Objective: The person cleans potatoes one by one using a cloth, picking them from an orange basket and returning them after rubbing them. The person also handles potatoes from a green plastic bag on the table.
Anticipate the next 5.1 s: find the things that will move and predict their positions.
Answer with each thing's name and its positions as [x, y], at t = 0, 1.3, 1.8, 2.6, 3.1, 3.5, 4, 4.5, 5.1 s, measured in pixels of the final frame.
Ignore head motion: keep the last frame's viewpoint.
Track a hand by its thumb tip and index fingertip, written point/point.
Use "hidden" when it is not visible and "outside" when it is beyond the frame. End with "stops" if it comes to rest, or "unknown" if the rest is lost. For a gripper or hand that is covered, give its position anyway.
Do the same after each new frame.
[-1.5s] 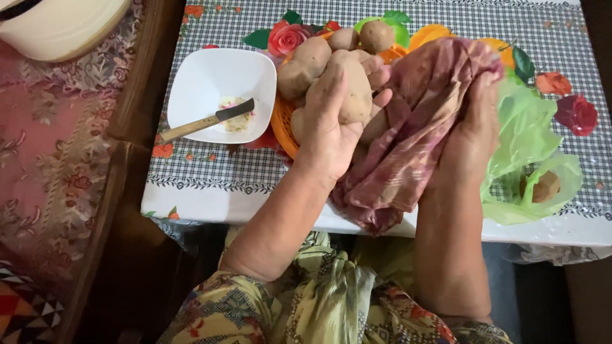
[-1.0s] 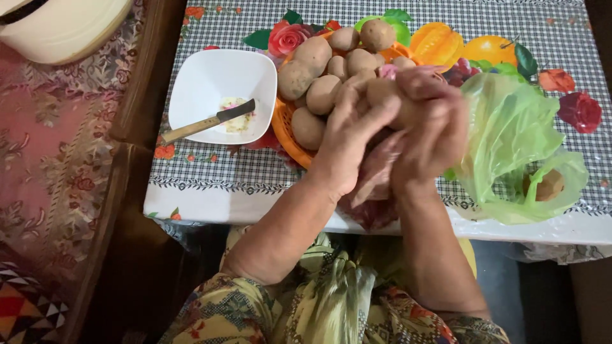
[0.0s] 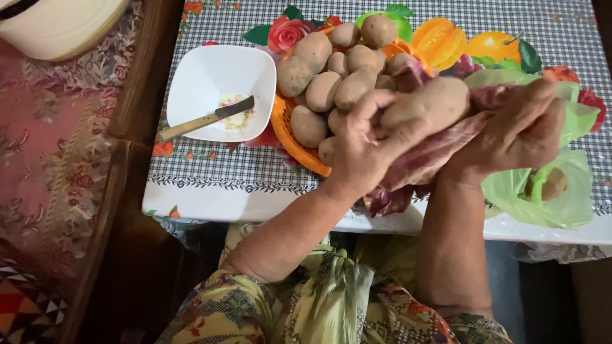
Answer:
pink patterned cloth: [435, 148] [410, 162] [402, 120] [395, 108] [432, 133] [399, 124] [445, 129] [449, 125] [481, 139]
large pale oblong potato: [427, 107] [410, 107] [380, 99] [377, 103] [400, 97] [386, 103] [399, 110] [415, 127] [339, 47]
left hand: [423, 128]/[412, 108] [412, 134]/[403, 80] [406, 108]/[389, 66] [397, 106]/[380, 67] [411, 121]/[394, 73] [408, 112]/[392, 67] [383, 124]/[391, 79] [402, 136]/[402, 85] [342, 46]/[335, 16]
right hand: [554, 89]/[509, 108] [459, 68]/[450, 54] [425, 84]/[416, 72] [405, 98]/[401, 80] [483, 71]/[468, 53] [418, 92]/[413, 82] [499, 73]/[479, 50] [504, 70]/[482, 69] [592, 89]/[559, 83]

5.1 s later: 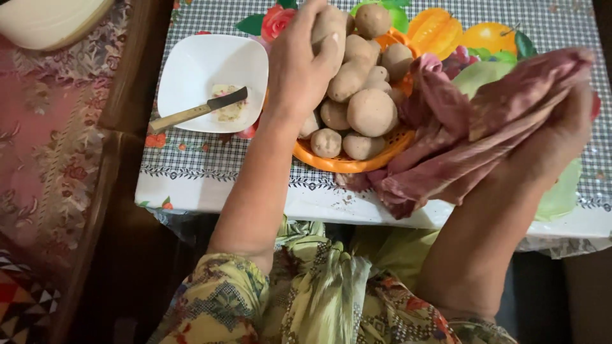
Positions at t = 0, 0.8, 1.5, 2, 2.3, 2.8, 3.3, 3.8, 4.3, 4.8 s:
pink patterned cloth: [473, 129] [434, 164] [435, 287] [451, 258] [535, 190] [410, 107] [377, 99] [418, 102] [364, 105] [420, 112]
large pale oblong potato: [329, 33] [317, 44] stops
brown oval potato: [539, 175] [539, 175] [542, 152] [543, 139] [495, 49] [375, 53] [374, 87] [375, 58] [355, 81] [402, 105]
green plastic bag: [555, 186] [555, 186] [514, 131] [525, 133] [520, 119] stops
left hand: [333, 33]/[325, 1] [482, 80]/[492, 58] [537, 181]/[556, 175] [563, 140]/[567, 131] [494, 57]/[504, 14] [347, 59]/[357, 30] [370, 96]/[369, 68] [352, 83]/[352, 43] [360, 104]/[342, 43] [391, 136]/[388, 71]
right hand: [583, 77]/[551, 72] [393, 225]/[370, 230] [450, 312]/[430, 298] [478, 273]/[443, 265] outside/[587, 139] [457, 60]/[449, 31] [408, 62]/[398, 45] [476, 27]/outside [384, 78]/[369, 46] [448, 38]/[446, 34]

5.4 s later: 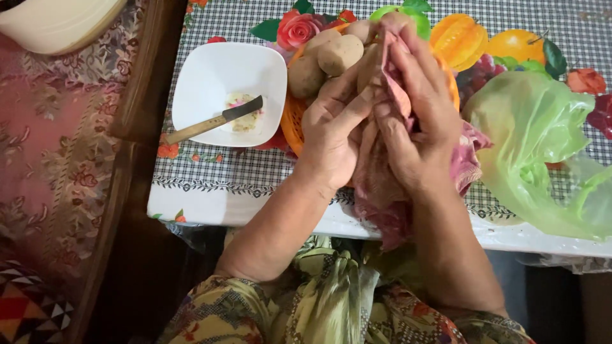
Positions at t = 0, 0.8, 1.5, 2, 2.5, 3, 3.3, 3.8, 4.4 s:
pink patterned cloth: [387, 143] [444, 128] [434, 162] [426, 177] [430, 155] [425, 148] [421, 147] [416, 150] [410, 153]
brown oval potato: [373, 72] [413, 87] [435, 137] [428, 132] [406, 104] [398, 95] [394, 88] [389, 77] [394, 81]
left hand: [371, 91]/[374, 59] [392, 106]/[399, 72] [431, 159]/[440, 115] [407, 146]/[417, 73] [378, 113]/[397, 72] [375, 106]/[388, 74] [368, 96]/[383, 62] [368, 85]/[383, 63] [374, 88]/[383, 62]
right hand: [396, 103]/[404, 61] [503, 61]/[496, 35] [490, 77]/[470, 77] [466, 73]/[461, 55] [393, 310]/[348, 269] [349, 300]/[320, 275] [393, 288]/[391, 291] [417, 283]/[399, 266] [363, 238]/[359, 225]

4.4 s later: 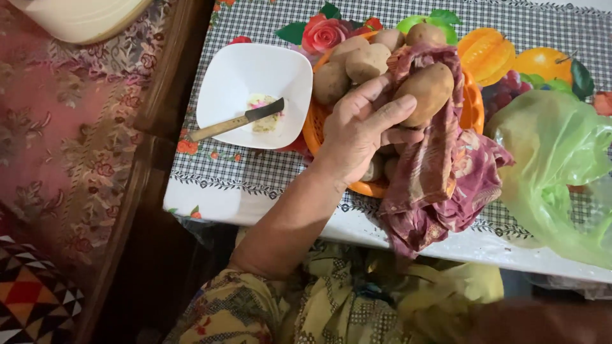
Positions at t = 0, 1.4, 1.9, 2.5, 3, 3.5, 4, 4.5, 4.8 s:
pink patterned cloth: [435, 167] [435, 166] [437, 173] [462, 121] [479, 120] [460, 141] [483, 114] [514, 138] [452, 142]
brown oval potato: [425, 95] [426, 96] [433, 107] [440, 102] [477, 163] [424, 98] [489, 152] [462, 110] [445, 136]
left hand: [405, 101]/[413, 74] [410, 104]/[416, 78] [408, 110]/[425, 80] [436, 124]/[440, 91] [457, 170]/[476, 126] [401, 95]/[425, 87] [481, 179]/[474, 133] [432, 108]/[456, 112] [439, 134]/[454, 138]
right hand: [390, 251]/[385, 238] [394, 306]/[391, 290] [466, 140]/[479, 107] [452, 134]/[486, 88] [523, 93]/[512, 71] [502, 121]/[486, 81] [553, 102]/[534, 84] [596, 99]/[562, 65] [495, 120]/[491, 92]

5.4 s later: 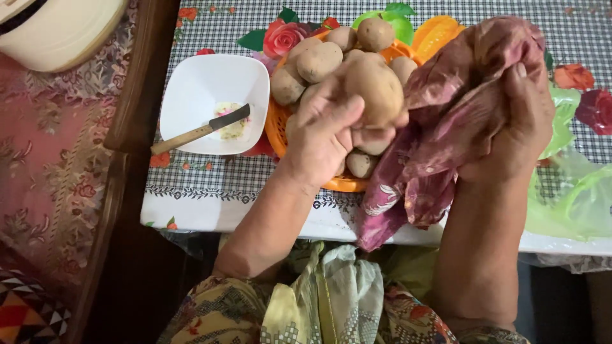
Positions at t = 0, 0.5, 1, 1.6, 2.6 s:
pink patterned cloth: [449, 119] [399, 125] [418, 157] [454, 118] [422, 127]
brown oval potato: [373, 93] [370, 90] [418, 124] [396, 100] [383, 112]
left hand: [360, 103]/[374, 63] [375, 112]/[366, 73] [419, 149]/[411, 103] [382, 123]/[384, 77] [370, 129]/[380, 95]
right hand: [509, 70]/[495, 57] [417, 113]/[421, 77] [461, 79]/[443, 72] [529, 82]/[493, 49] [469, 75]/[458, 50]

